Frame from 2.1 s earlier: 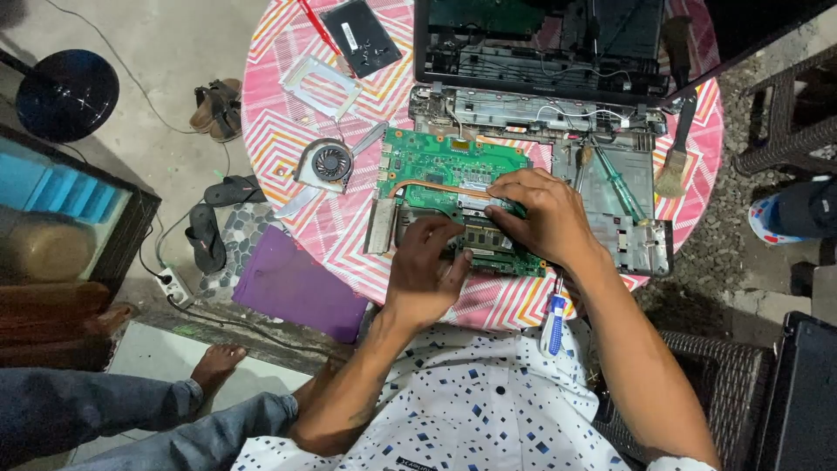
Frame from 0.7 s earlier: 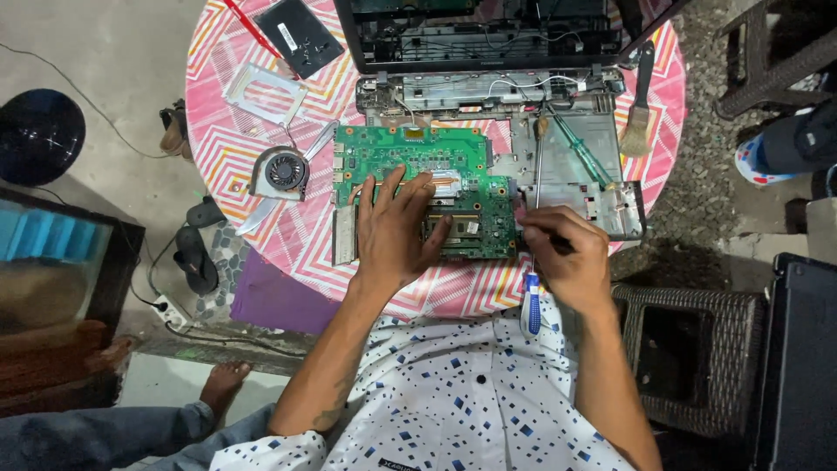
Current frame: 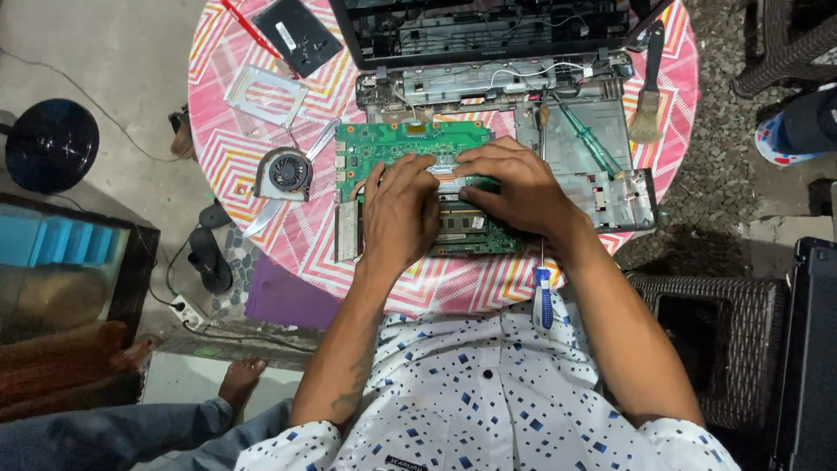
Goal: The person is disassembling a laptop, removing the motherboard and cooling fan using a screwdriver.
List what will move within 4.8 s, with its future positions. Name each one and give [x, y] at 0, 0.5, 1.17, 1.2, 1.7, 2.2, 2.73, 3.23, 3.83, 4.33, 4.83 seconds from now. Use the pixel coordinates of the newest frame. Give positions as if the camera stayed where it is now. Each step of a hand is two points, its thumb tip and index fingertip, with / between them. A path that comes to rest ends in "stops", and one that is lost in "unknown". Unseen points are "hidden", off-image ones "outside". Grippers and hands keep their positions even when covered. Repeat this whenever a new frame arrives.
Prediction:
long screwdriver with blue and white handle: [541, 275] [541, 275] [541, 275] [541, 275] [542, 285] [811, 104] [728, 75] [713, 80] [719, 76] [710, 78] [640, 67]
left hand: [432, 196]/[435, 191] [440, 198]/[452, 173] [444, 192]/[451, 181] [444, 192]/[451, 180] [445, 184]/[447, 179] [435, 191]/[440, 184] [442, 170]/[443, 179] [437, 185]/[443, 182] stops
right hand: [463, 191]/[456, 173] [459, 193]/[465, 163] [566, 268]/[561, 268] [575, 285]/[567, 288] [550, 312]/[534, 294] [791, 105]/[821, 75] [763, 69]/[725, 57] [752, 76]/[730, 65] [757, 72]/[727, 62] [749, 69]/[725, 65] unknown

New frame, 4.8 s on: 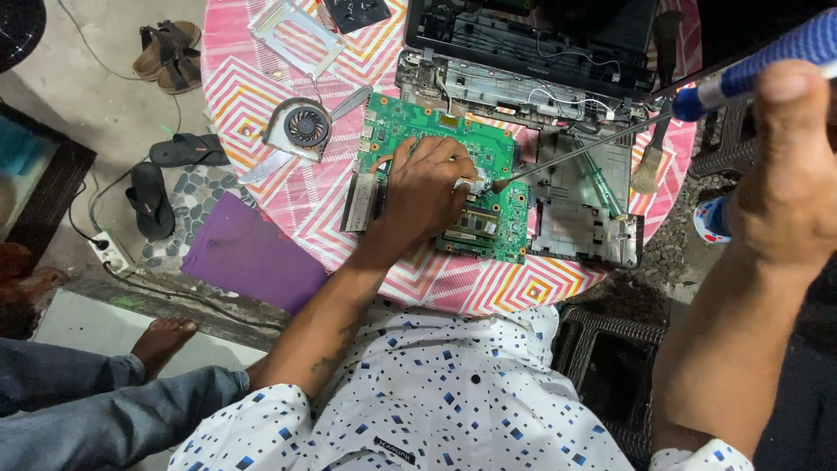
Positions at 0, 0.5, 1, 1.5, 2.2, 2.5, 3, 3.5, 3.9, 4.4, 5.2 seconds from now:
long screwdriver with blue and white handle: [708, 123] [659, 93] [663, 93] [647, 88] [669, 100] [664, 92] [664, 87] [666, 84] [667, 89] [665, 72] [676, 78]

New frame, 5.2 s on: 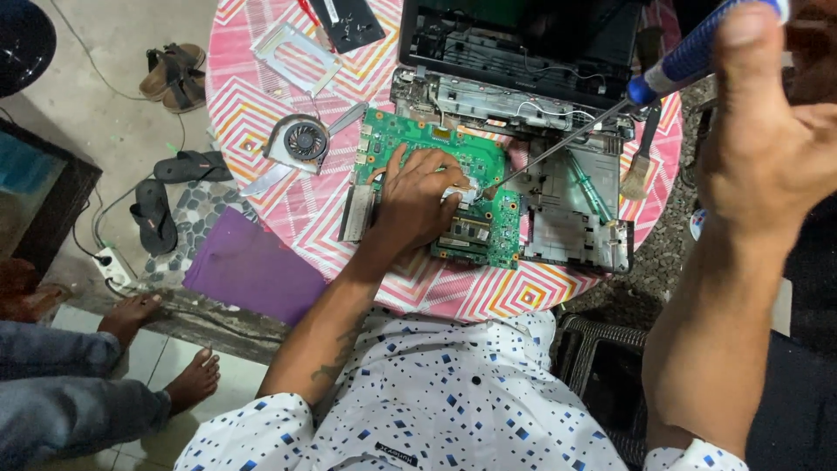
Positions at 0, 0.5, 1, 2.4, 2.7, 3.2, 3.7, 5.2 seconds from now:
long screwdriver with blue and white handle: [641, 90] [630, 77] [678, 77] [644, 60] [619, 54] [627, 47] [648, 40] outside
left hand: [454, 197]/[461, 188] [454, 197]/[460, 186] [451, 196]/[463, 187] [366, 198]/[386, 175] [379, 201]/[385, 172] [385, 200]/[384, 173] [387, 201]/[385, 171] [388, 179]/[384, 163]
right hand: [758, 15]/outside [748, 11]/outside [711, 45]/outside [689, 29]/outside [658, 17]/outside [666, 1]/outside outside outside

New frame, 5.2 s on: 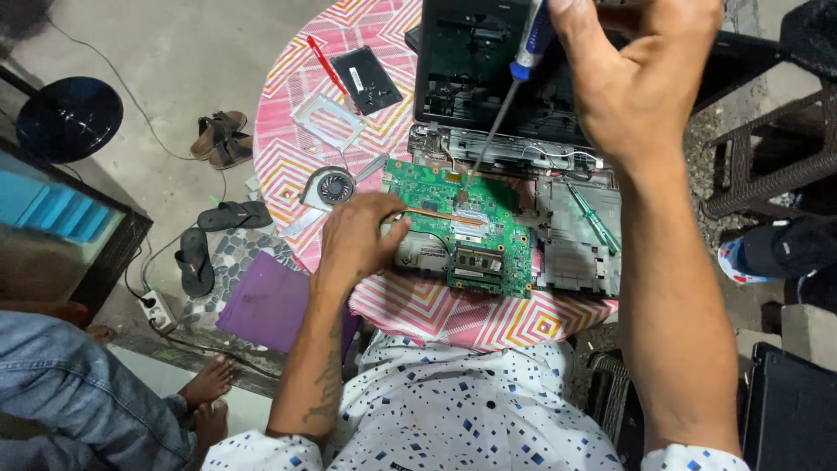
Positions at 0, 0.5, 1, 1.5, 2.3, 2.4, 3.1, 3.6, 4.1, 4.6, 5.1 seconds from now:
long screwdriver with blue and white handle: [521, 69] [510, 76] [504, 72] [511, 84] [506, 77] [494, 82] [470, 85] [488, 92] stops
left hand: [408, 217]/[404, 203] [407, 117]/[410, 118] [412, 127]/[409, 113] stops
right hand: outside outside outside outside [534, 12]/outside [536, 5]/outside [498, 8]/outside [495, 15]/[519, 3] [521, 19]/outside [516, 17]/outside [505, 35]/outside

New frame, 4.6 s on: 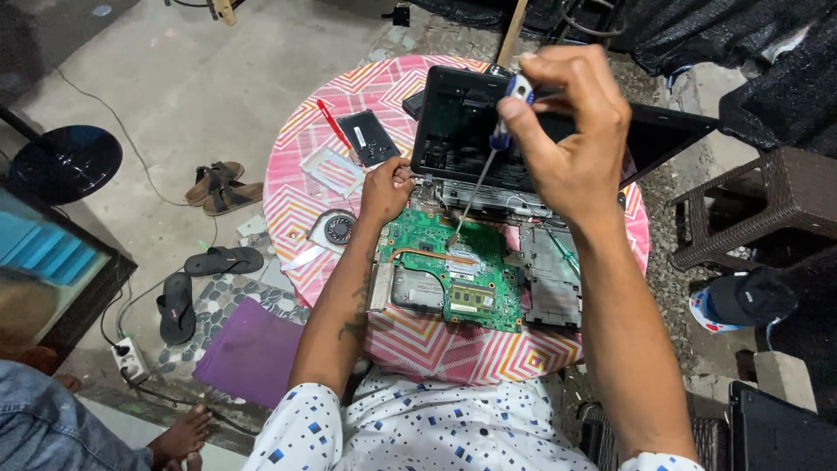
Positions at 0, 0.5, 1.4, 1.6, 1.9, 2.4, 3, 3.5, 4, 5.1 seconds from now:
long screwdriver with blue and white handle: [498, 141] [494, 144] [593, 147] [594, 150] [590, 150] [596, 145] [568, 156] [585, 155] [580, 149] [569, 155]
right hand: [512, 93]/[523, 76] [504, 105]/[522, 71] [605, 121]/[662, 72] [605, 126]/[658, 81] [603, 126]/[651, 82] [592, 111]/[653, 80] [573, 142]/[612, 100] [610, 108]/[635, 87] [630, 102]/[629, 77] [599, 102]/[613, 87]

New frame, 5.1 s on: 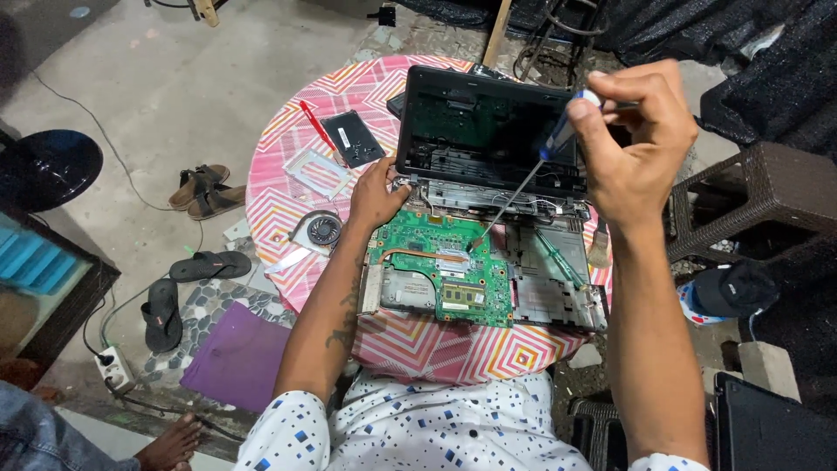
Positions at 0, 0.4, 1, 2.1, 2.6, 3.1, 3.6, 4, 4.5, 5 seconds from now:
right hand: [575, 98]/[589, 83] [572, 101]/[594, 87] [585, 93]/[590, 84] [580, 98]/[594, 87] [589, 100]/[594, 88] [594, 103]/[592, 82] [577, 100]/[594, 87] [595, 96]/[593, 82] [581, 104]/[597, 93] [597, 103]/[598, 91]

